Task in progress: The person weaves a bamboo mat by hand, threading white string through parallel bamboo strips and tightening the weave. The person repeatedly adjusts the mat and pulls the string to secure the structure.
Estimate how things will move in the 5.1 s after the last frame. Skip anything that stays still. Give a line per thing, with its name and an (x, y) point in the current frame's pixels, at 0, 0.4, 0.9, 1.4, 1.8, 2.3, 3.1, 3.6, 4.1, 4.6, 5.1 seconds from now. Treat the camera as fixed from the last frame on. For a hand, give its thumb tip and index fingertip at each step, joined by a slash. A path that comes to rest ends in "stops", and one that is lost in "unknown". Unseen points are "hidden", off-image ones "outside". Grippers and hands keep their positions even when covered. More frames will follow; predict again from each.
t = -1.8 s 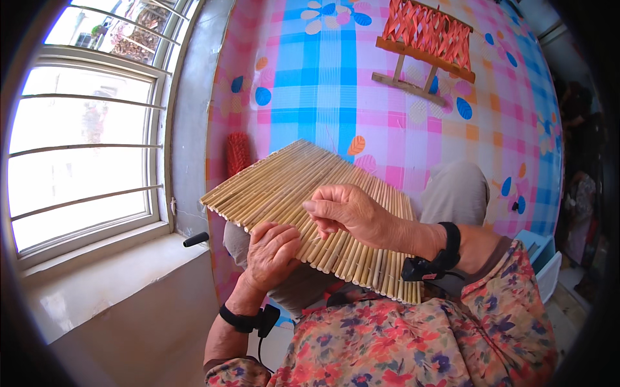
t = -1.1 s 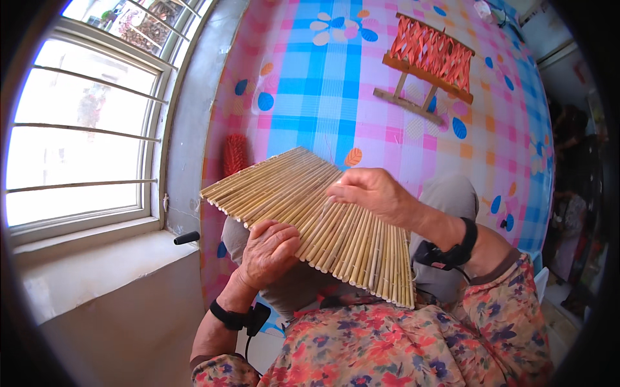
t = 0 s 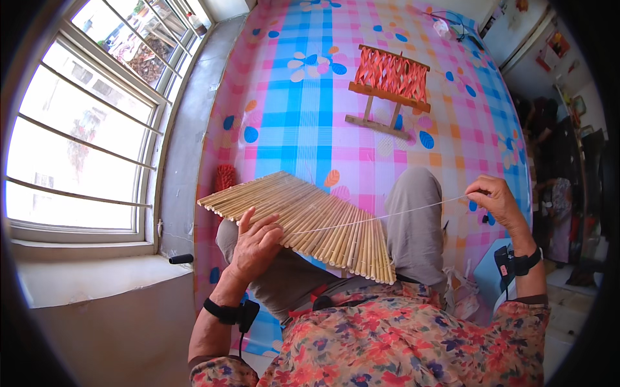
bamboo strip mat: (300, 215) (300, 215) (297, 217) (290, 215) (285, 214) (285, 214) (285, 215) (284, 214) (280, 211) (283, 220) (294, 207)
white string with needle: (380, 218) (384, 210) (377, 198) (328, 181) (301, 209) (308, 213) (308, 212) (310, 210) (303, 202) (303, 226) hidden
left hand: (280, 241)/(281, 234) (277, 246)/(277, 233) (278, 249)/(279, 239) (278, 251)/(280, 243) (279, 253)/(282, 243) (279, 254)/(281, 244) (279, 253)/(280, 243) (279, 254)/(281, 243) (282, 252)/(283, 242) (283, 242)/(284, 233) (294, 196)/(300, 192)
right hand: (471, 195)/(471, 195) (484, 169)/(486, 171) (477, 127)/(475, 126) (368, 132)/(364, 107) (308, 235)/(297, 226) (311, 244)/(304, 243) (317, 240)/(299, 241) (316, 240)/(298, 242) (308, 233)/(307, 237) (315, 222)/(309, 220) (334, 179)/(324, 181)

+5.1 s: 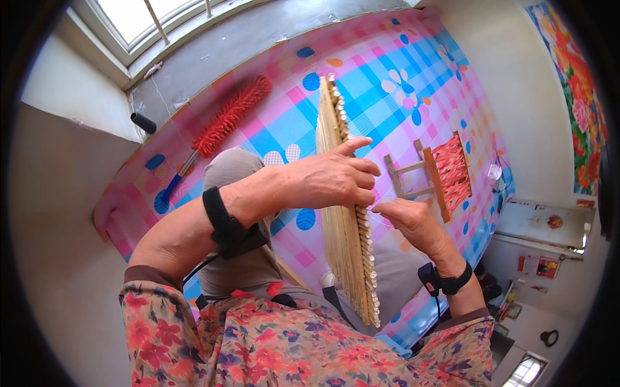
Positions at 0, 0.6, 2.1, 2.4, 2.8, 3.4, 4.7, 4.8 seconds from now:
bamboo strip mat: (343, 208) (343, 198) (378, 208) (375, 205) (368, 193) (375, 190) (351, 185) (351, 184)
left hand: (353, 199)/(363, 203) (367, 200)/(371, 202) (379, 176)/(383, 175) (377, 174)/(381, 174) (399, 201)/(411, 197) (385, 206)/(390, 202) (315, 194)/(343, 195) (316, 195)/(341, 197)
right hand: (386, 216)/(379, 210) (399, 217)/(389, 207) (423, 214)/(419, 205) (421, 215)/(417, 205) (417, 216)/(417, 206) (386, 213)/(384, 204) (361, 218)/(351, 210) (360, 217)/(350, 209)

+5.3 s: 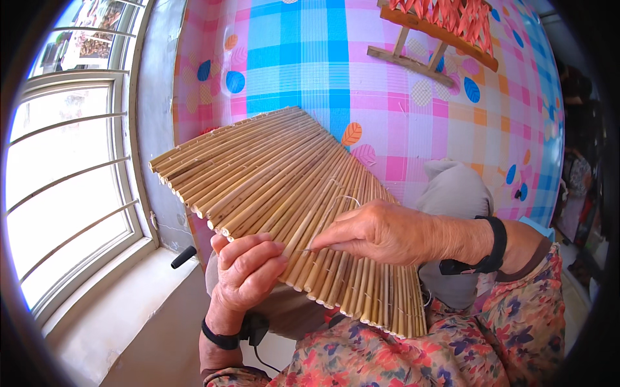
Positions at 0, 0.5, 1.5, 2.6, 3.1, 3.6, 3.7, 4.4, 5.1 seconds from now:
bamboo strip mat: (298, 207) (296, 209) (310, 208) (314, 195) (375, 164) (372, 164) (364, 169) (325, 188) (357, 223)
left hand: (279, 257)/(285, 261) (284, 262)/(287, 259) (314, 221)/(328, 207) (315, 210)/(313, 201) (309, 192)/(316, 185) (313, 186)/(323, 176) (320, 180)/(332, 157) (336, 184)/(335, 180) (359, 210)/(352, 195)
right hand: (332, 252)/(316, 249) (340, 245)/(330, 243) (388, 182)/(367, 184) (392, 180)/(370, 184) (433, 139)/(409, 132) (427, 142)/(409, 137) (420, 153)/(405, 145) (393, 177)/(371, 155) (500, 261)/(497, 245)

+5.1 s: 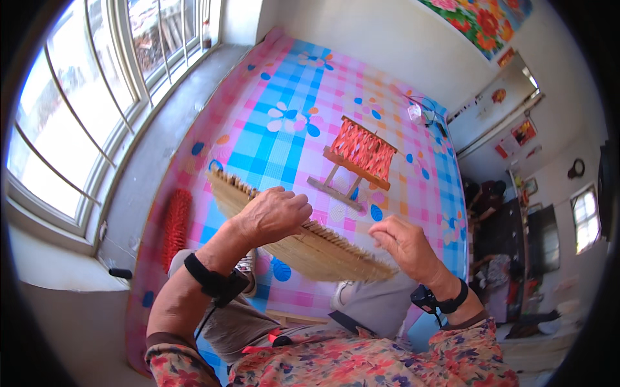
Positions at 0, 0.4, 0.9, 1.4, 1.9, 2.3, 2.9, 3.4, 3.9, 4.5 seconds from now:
bamboo strip mat: (295, 237) (331, 236) (346, 238) (338, 222) (339, 221) (341, 218) (342, 214) (347, 215) (352, 217) (339, 254)
white string with needle: hidden hidden hidden (366, 267) (388, 219) (377, 217) (359, 215) (357, 210) (389, 236) hidden
left hand: (297, 232)/(297, 217) (326, 230)/(320, 220) (338, 241)/(336, 234) (324, 212)/(321, 209) (328, 214)/(324, 210) (328, 209)/(321, 202) (327, 210)/(318, 202) (324, 212)/(321, 204) (335, 213)/(331, 205) (345, 261)/(347, 253)
right hand: (378, 238)/(373, 231) (349, 235)/(342, 242) (334, 243)/(332, 245) (400, 312)/(402, 313) (382, 262)/(395, 240) (331, 237)/(336, 229) (352, 231)/(346, 232) (346, 226)/(337, 236) (395, 263)/(394, 261) (450, 241)/(454, 231)

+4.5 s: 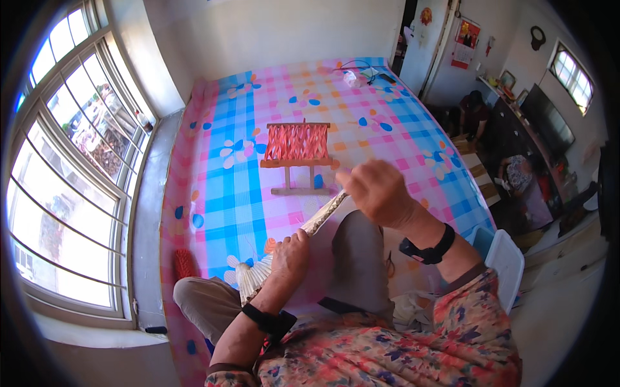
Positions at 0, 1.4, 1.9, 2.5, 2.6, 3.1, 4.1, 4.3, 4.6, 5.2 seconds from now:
bamboo strip mat: (293, 244) (284, 208) (283, 205) (279, 202) (278, 201) (279, 200) (291, 232) stops
left hand: (301, 247)/(300, 240) (260, 212)/(255, 203) (252, 214)/(249, 204) (247, 210)/(246, 200) (247, 210)/(246, 200) (249, 210)/(249, 199) (285, 243)/(283, 235) stops
right hand: (351, 185)/(342, 174) (392, 160)/(387, 158) (277, 217)/(271, 209) (270, 212)/(263, 202) (270, 212)/(264, 202) (272, 214)/(264, 203) (304, 248)/(300, 242) (309, 252)/(304, 246) stops

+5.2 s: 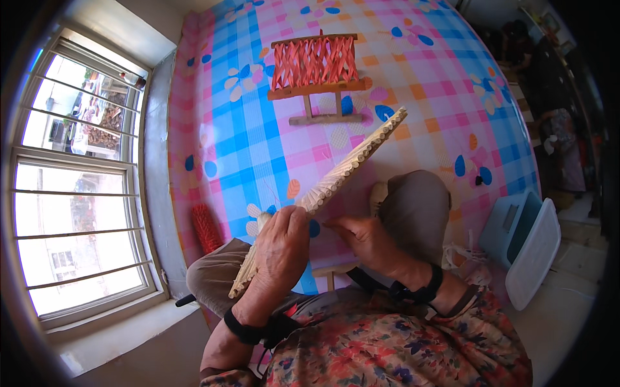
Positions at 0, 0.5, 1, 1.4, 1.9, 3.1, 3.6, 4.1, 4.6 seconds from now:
bamboo strip mat: (312, 201) (310, 202) (318, 225) (325, 227) (319, 220) (284, 247) (254, 256) (252, 261) (243, 258)
left hand: (307, 225)/(304, 214) (304, 232)/(306, 216) (331, 277)/(337, 249) (338, 292)/(347, 263) (342, 276)/(344, 244) (255, 245)/(262, 233) (254, 259)/(255, 250) (251, 275)/(250, 269) (251, 282)/(249, 274)
right hand: (334, 229)/(326, 222) (321, 225)/(315, 220) (353, 245)/(349, 250) (368, 252)/(365, 255) (363, 245)/(358, 250) (346, 238)/(338, 205) (327, 279)/(318, 257) (255, 258)/(264, 262) (252, 262)/(261, 268)

